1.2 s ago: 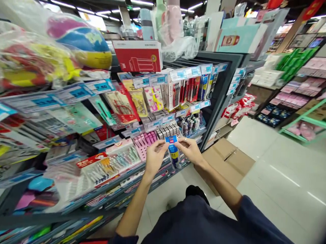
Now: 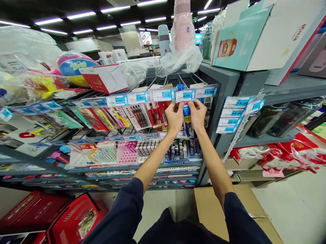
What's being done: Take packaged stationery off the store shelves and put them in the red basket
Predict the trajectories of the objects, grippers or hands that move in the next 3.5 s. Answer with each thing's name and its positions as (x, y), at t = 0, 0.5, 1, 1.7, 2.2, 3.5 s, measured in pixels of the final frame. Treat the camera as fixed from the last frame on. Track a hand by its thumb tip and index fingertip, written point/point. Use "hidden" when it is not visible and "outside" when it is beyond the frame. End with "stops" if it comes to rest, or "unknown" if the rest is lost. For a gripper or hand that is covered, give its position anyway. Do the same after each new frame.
left hand: (183, 101)/(184, 101) (183, 96)/(183, 100) (183, 96)/(181, 104) (183, 122)/(185, 115) (182, 118)/(184, 112) (181, 122)/(184, 119)
right hand: (189, 100)/(186, 102) (188, 96)/(186, 100) (186, 96)/(186, 100) (186, 117)/(188, 110) (186, 113)/(187, 109) (186, 121)/(185, 119)

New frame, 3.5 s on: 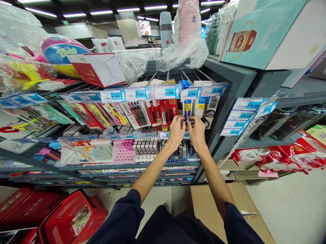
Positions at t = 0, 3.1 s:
left hand: (184, 122)/(187, 119) (150, 226)/(152, 224)

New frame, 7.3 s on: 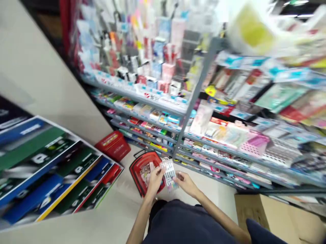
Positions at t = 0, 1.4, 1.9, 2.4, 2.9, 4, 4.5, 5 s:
clear multipack of white pens: (169, 174) (266, 103) (267, 95) (267, 95) (263, 95) (261, 93) stops
left hand: (168, 168)/(169, 169) (273, 92)/(266, 88) (271, 84)/(268, 85) (269, 83)/(264, 83) (259, 95)/(262, 86) (244, 128)/(247, 124) (178, 182)/(177, 185) unknown
right hand: (175, 177)/(173, 175) (286, 90)/(276, 89) (281, 81)/(275, 88) (285, 78)/(278, 85) (272, 91)/(273, 86) (255, 127)/(258, 118) (187, 168)/(184, 168) unknown

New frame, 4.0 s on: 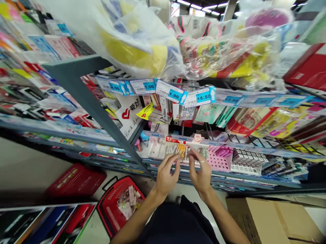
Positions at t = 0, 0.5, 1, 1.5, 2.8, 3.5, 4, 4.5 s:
long pink stationery pack: hidden hidden (117, 198) hidden (229, 230) (205, 196) (208, 194) (205, 198)
left hand: (176, 162)/(180, 156) (131, 231)/(131, 235) unknown
right hand: (189, 159)/(188, 148) (146, 204)/(144, 204) unknown

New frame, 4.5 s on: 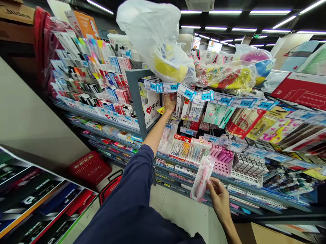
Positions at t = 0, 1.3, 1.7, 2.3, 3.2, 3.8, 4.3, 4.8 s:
long pink stationery pack: (202, 178) (199, 183) (202, 184) (200, 183) (197, 185) (200, 185) (227, 174) (311, 209)
right hand: (208, 182)/(206, 180) (205, 187)/(204, 185) (207, 187)/(206, 185) (204, 187)/(203, 185) (202, 188)/(201, 187) (206, 189)/(204, 188) (234, 181)/(232, 179) outside/(315, 212)

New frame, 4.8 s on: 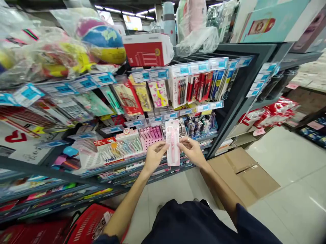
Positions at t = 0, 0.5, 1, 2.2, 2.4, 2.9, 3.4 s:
long pink stationery pack: (173, 143) (198, 143) (181, 182) outside outside outside outside
left hand: (169, 145)/(169, 145) (197, 143)/(193, 144) (180, 179)/(179, 181) outside outside outside outside
right hand: (177, 144)/(177, 143) (203, 143)/(200, 144) (184, 179)/(183, 181) outside outside outside outside

